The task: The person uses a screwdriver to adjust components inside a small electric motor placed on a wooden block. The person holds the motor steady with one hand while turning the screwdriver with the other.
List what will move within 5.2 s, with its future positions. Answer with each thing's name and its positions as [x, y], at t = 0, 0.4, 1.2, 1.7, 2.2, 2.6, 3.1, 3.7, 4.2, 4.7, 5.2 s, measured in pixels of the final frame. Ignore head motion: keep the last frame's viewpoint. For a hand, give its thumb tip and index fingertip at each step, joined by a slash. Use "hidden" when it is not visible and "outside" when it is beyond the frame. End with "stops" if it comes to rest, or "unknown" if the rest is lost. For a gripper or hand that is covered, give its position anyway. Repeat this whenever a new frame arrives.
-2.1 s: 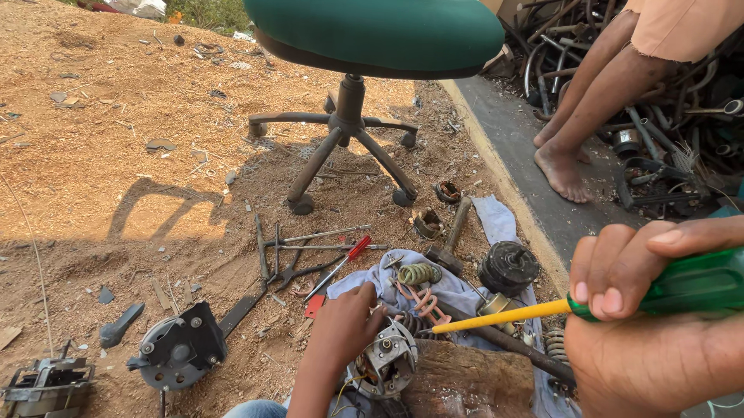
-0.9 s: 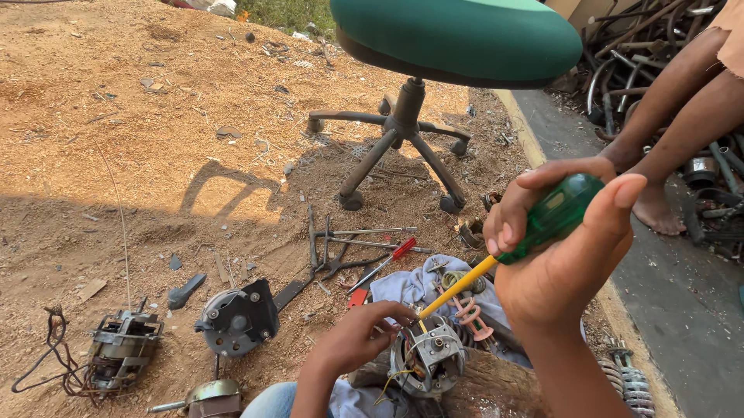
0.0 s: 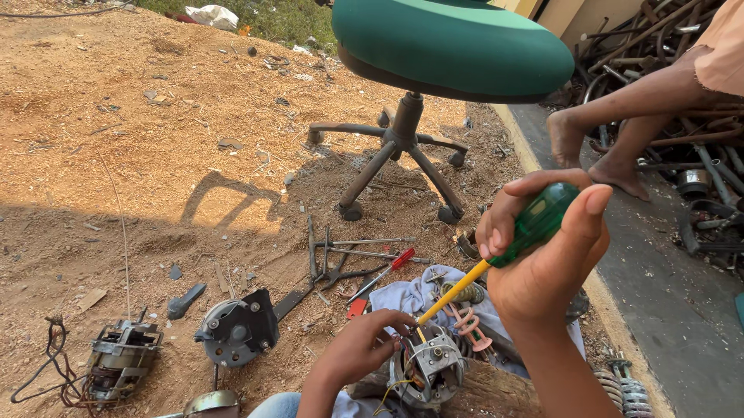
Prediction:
green-handled screwdriver with yellow shaft: [491, 261] [491, 260] [502, 261] [469, 267] [468, 255] [480, 269] [487, 271] [510, 261] [512, 268] [508, 263] [509, 262]
left hand: [397, 346]/[412, 324] [396, 346]/[411, 327] [447, 393]/[412, 325] [453, 388]/[403, 333] [443, 395]/[402, 324] [398, 370]/[395, 330] [396, 327]/[397, 329] [402, 329]/[397, 335] [403, 328]/[399, 332] stops
right hand: [608, 197]/[518, 203] [604, 194]/[517, 199] [632, 184]/[527, 207] [533, 191]/[494, 221] [545, 185]/[504, 188] [570, 200]/[515, 201] [539, 219]/[535, 200] [622, 214]/[563, 222] [618, 219]/[572, 226] [602, 214]/[559, 230] [599, 217]/[567, 195]

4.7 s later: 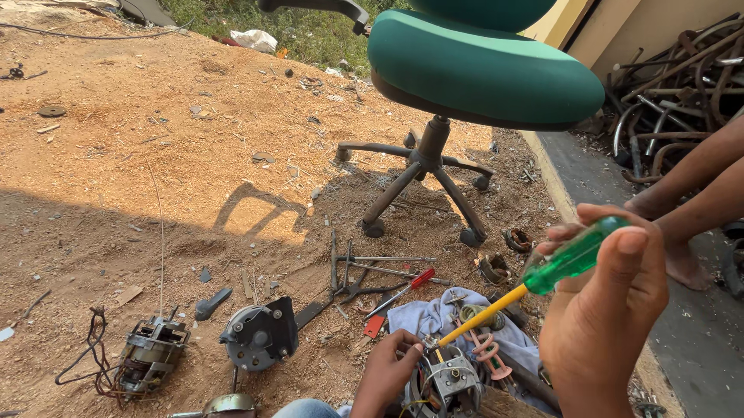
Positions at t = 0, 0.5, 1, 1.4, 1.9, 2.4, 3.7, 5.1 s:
green-handled screwdriver with yellow shaft: [530, 286] [534, 284] [549, 311] [640, 358] outside outside outside outside
small silver electric motor: [444, 385] [444, 385] [444, 388] [442, 388] [432, 390] [427, 380] stops
left hand: [421, 348]/[418, 348] [420, 347]/[418, 349] [418, 348]/[419, 349] [424, 353]/[417, 349] [421, 353]/[423, 343] [414, 344]/[409, 333] [396, 335]/[399, 328] [406, 328]/[395, 325]
right hand: [627, 242]/[583, 256] [623, 244]/[593, 222] [733, 263]/[616, 244] outside/[739, 340] outside/[721, 403] outside/[633, 408] outside/[650, 407] [609, 390]/[602, 396]

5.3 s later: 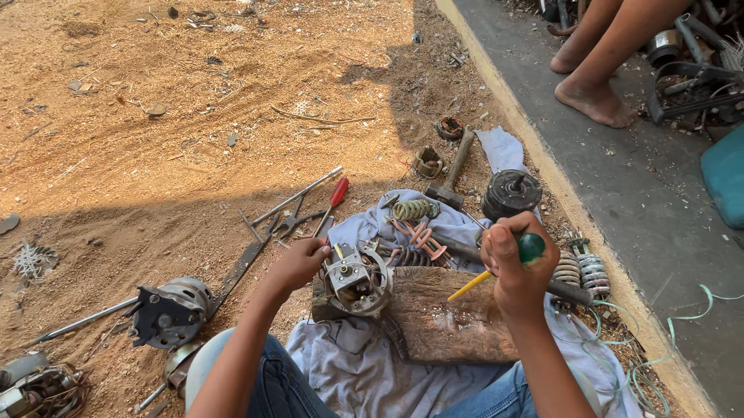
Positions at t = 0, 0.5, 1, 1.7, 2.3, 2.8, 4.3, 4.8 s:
green-handled screwdriver with yellow shaft: [494, 269] [449, 224] [438, 260] stops
left hand: [335, 245]/[335, 251] [344, 238]/[343, 254] [350, 248]/[348, 254] [353, 230]/[353, 242] [368, 293]/[347, 237] [291, 238]/[281, 222] [372, 235]/[369, 233] [390, 268]/[380, 264]
right hand: [499, 230]/[502, 240] [423, 195]/[445, 193] [340, 317]/[365, 237] [348, 295]/[366, 237] [372, 284]/[378, 253] [380, 269]/[385, 254] [401, 248]/[406, 261] [432, 258]/[433, 275]

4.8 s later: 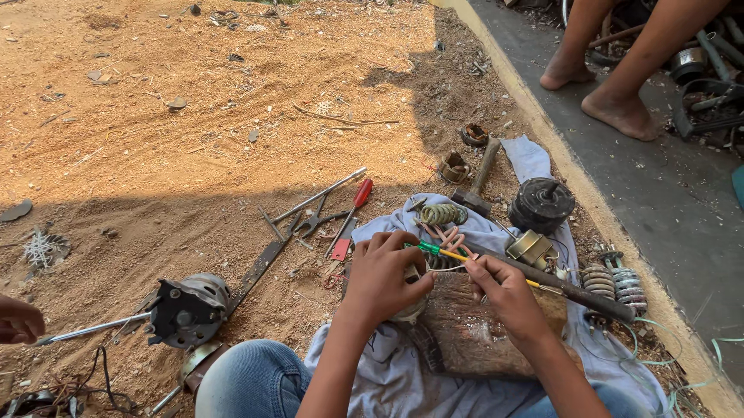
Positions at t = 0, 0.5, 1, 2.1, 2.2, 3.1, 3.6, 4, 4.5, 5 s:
left hand: [429, 271]/[416, 268] [417, 247]/[410, 248] [415, 246]/[408, 246] [407, 250]/[396, 246] [411, 250]/[403, 246] [413, 239]/[408, 229] [404, 255]/[400, 237] [383, 232]/[385, 228] [382, 238]/[378, 230] [373, 246]/[365, 238]
right hand: [469, 263]/[468, 281] [522, 267]/[517, 251] [524, 247]/[511, 231] [454, 266]/[455, 278] [462, 255]/[472, 264] [406, 252]/[404, 245] [410, 240]/[410, 235] [423, 247]/[429, 244] [426, 244]/[432, 234] [384, 245]/[385, 230]

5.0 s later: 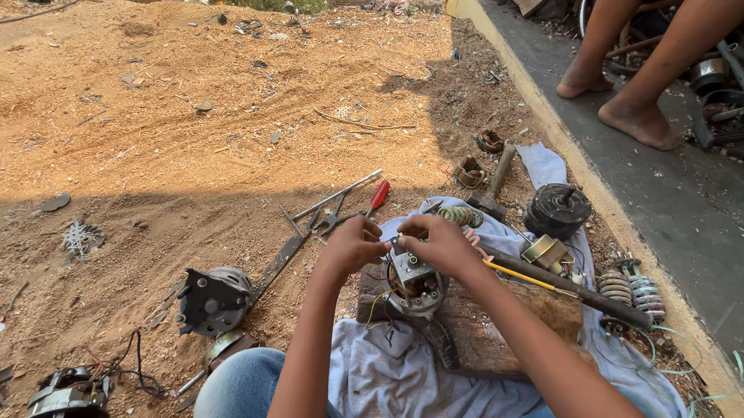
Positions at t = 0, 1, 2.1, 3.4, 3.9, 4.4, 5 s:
left hand: [391, 244]/[382, 237] [385, 249]/[391, 264] [358, 260]/[342, 267] [389, 278]/[383, 283] [383, 278]/[375, 280] [399, 247]/[390, 233] [442, 271]/[445, 256]
right hand: [402, 243]/[403, 229] [396, 229]/[405, 235] [409, 210]/[415, 220] [388, 317]/[417, 307] [338, 380]/[342, 374] [520, 290]/[523, 272] [502, 263]/[508, 263]

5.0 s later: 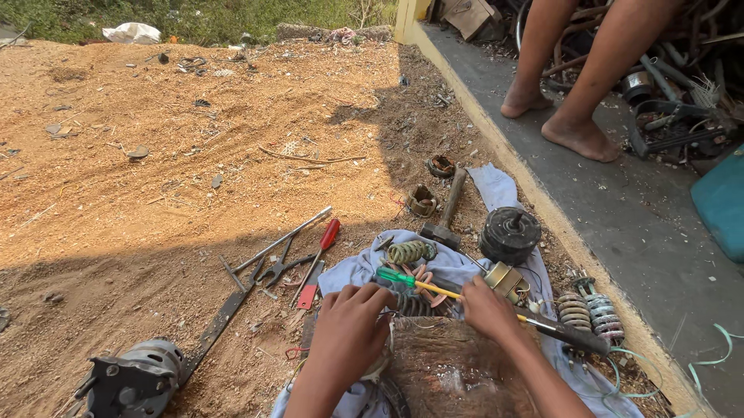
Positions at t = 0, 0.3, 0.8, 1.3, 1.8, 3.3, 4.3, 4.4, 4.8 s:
green-handled screwdriver with yellow shaft: [451, 294] [559, 239] [494, 265] [465, 269] [428, 265] [412, 292] [311, 318] [328, 316] [400, 319]
small silver electric motor: [360, 346] [357, 346] [362, 345] [359, 347] [361, 348] [363, 336] stops
left hand: [387, 324]/[390, 307] [384, 327]/[400, 309] [379, 354]/[402, 330] [380, 352]/[399, 331] [411, 342]/[402, 329] [363, 307]/[358, 307] [363, 309]/[359, 308] [362, 304]/[357, 304] [359, 306]/[349, 298]
right hand: [460, 296]/[467, 294] [543, 253]/[518, 259] [491, 269]/[452, 279] [468, 272]/[437, 283] [472, 295]/[427, 222] [527, 224]/[503, 226] [378, 299]/[404, 283] [387, 261]/[404, 241] [504, 238]/[512, 283]

